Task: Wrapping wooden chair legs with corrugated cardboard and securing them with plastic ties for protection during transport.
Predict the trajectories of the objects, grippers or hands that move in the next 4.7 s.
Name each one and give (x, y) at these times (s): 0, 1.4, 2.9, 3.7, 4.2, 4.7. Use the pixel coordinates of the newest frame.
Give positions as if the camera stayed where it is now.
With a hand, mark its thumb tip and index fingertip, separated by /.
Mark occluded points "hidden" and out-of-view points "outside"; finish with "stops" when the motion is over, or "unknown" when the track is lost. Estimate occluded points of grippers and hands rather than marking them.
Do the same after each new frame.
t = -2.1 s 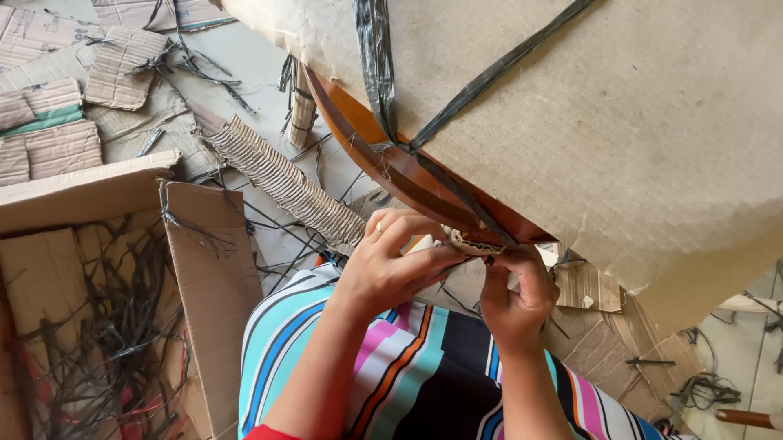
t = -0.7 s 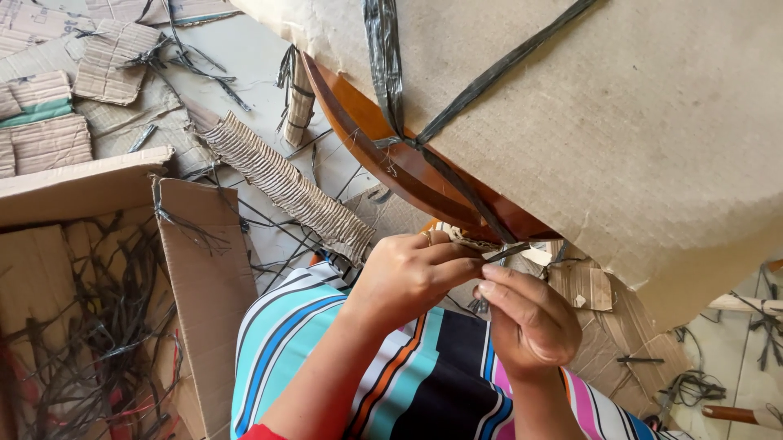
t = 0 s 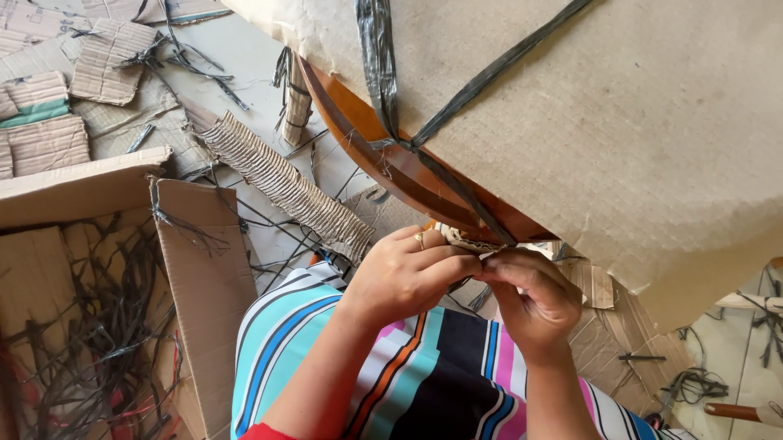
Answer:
black plastic tie: (485, 259) (475, 255) (473, 256) (437, 273) (471, 253) (473, 250)
left hand: (462, 266)/(475, 268) (465, 259)/(453, 257) (433, 264)/(430, 269) (400, 226)/(412, 222) (409, 231)/(414, 227) (421, 209)/(428, 225)
right hand: (481, 262)/(485, 268) (482, 265)/(480, 263) (494, 261)/(510, 248) (435, 289)/(440, 288) (488, 258)/(481, 258) (485, 260)/(474, 263)

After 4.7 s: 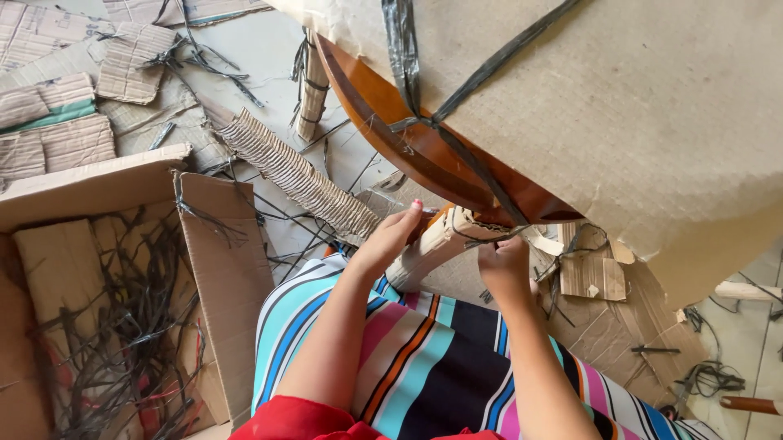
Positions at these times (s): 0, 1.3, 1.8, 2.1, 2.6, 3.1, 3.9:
black plastic tie: (483, 241) (451, 258) (444, 269) (453, 265) (444, 268) (444, 270) (432, 267)
left hand: (432, 198)/(439, 214) (433, 266)/(433, 272) (450, 281)/(450, 273) (444, 265)/(450, 273) (445, 260)/(449, 250) (445, 260)/(454, 238) (421, 290)/(419, 293)
right hand: (495, 250)/(484, 254) (451, 268)/(450, 271) (436, 293)/(439, 284) (446, 278)/(459, 269) (440, 279)/(442, 276) (444, 280)/(445, 270) (440, 282)/(440, 276)

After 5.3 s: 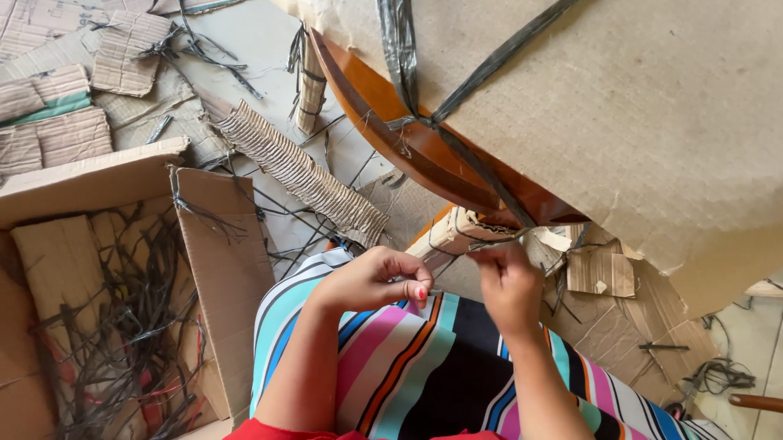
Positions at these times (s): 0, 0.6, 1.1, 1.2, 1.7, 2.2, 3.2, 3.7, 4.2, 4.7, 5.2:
black plastic tie: (450, 258) (449, 258) (467, 254) (468, 256) (464, 272) (467, 268) (461, 267) stops
left hand: (432, 298)/(427, 304) (438, 281)/(439, 271) (456, 279)/(452, 278) (460, 283)/(459, 283) (462, 277)/(468, 266) (460, 269)/(467, 265) (453, 267)/(462, 268) stops
right hand: (476, 250)/(482, 261) (454, 262)/(473, 256) (457, 259)/(474, 253) (462, 262)/(474, 258) (454, 279)/(464, 278) (470, 273)/(471, 276) (460, 269)/(467, 273) stops

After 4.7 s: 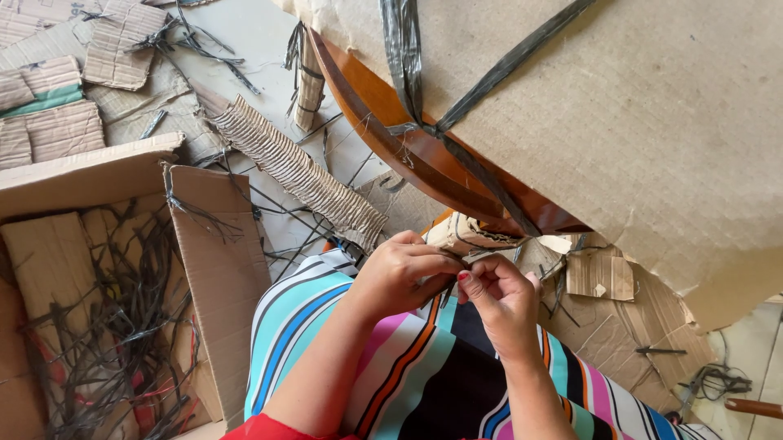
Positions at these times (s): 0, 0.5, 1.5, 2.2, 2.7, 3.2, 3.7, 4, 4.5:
left hand: (451, 273)/(459, 273) (453, 273)/(459, 275) (454, 272)/(458, 271) (450, 270)/(459, 269) (450, 268)/(456, 263) (451, 263)/(459, 258) (447, 260)/(460, 256) (452, 278)/(456, 263) (448, 265)/(451, 255)
right hand: (460, 273)/(465, 284) (461, 275)/(466, 283) (462, 272)/(464, 281) (462, 269)/(462, 267) (456, 267)/(460, 276) (461, 264)/(455, 277) (459, 261)/(454, 273) (459, 261)/(454, 266) (458, 263)/(458, 262)

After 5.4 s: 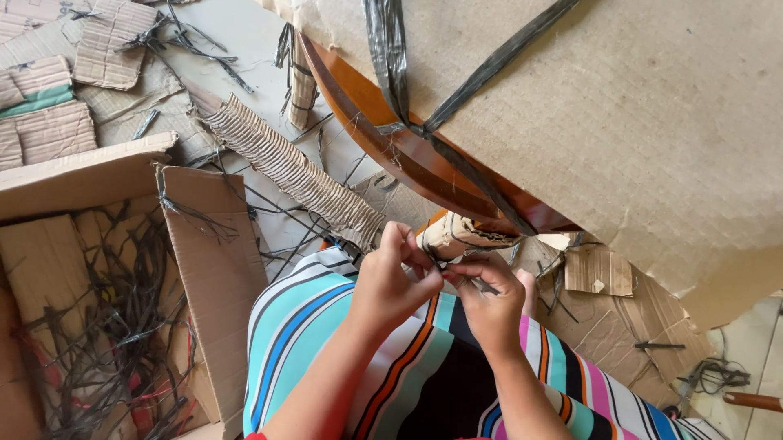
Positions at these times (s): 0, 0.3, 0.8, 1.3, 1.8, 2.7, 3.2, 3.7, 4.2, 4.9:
gray-black plastic strip: (515, 254) (515, 254) (515, 254) (515, 254) (515, 288) (515, 272) (505, 270) (499, 263) (503, 281) (487, 276)
left hand: (432, 273)/(416, 250) (420, 267)/(400, 248) (377, 304)/(406, 310) (436, 335)/(441, 332) (444, 321)/(446, 316) (458, 321)/(462, 302) (454, 305)/(454, 321) (449, 291)/(456, 281) (464, 286)/(474, 282) (461, 297)/(465, 283)
right hand: (435, 268)/(447, 266) (467, 254)/(479, 256) (431, 347)/(430, 344) (477, 305)/(487, 279) (465, 302)/(483, 285) (471, 288)/(470, 283) (456, 307)/(470, 273) (445, 308)/(468, 268) (443, 322)/(435, 311) (429, 313)/(448, 284)

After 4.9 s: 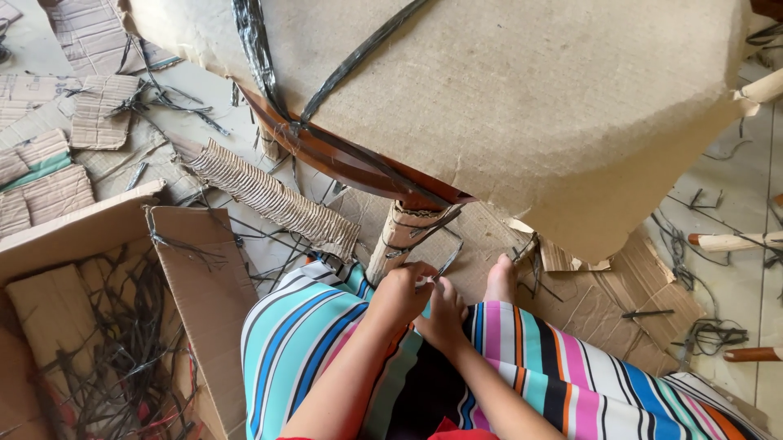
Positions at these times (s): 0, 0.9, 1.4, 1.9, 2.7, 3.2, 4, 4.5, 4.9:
gray-black plastic strip: (449, 262) (429, 261) (442, 261) (440, 256) (448, 261) stops
right hand: (414, 311)/(429, 281) (430, 285)/(424, 277) (428, 283)/(426, 278) (428, 283)/(435, 277) (426, 282)/(424, 284) (424, 282)/(424, 280) (423, 288)/(426, 282) (427, 287)/(427, 284) (429, 283)/(427, 282)

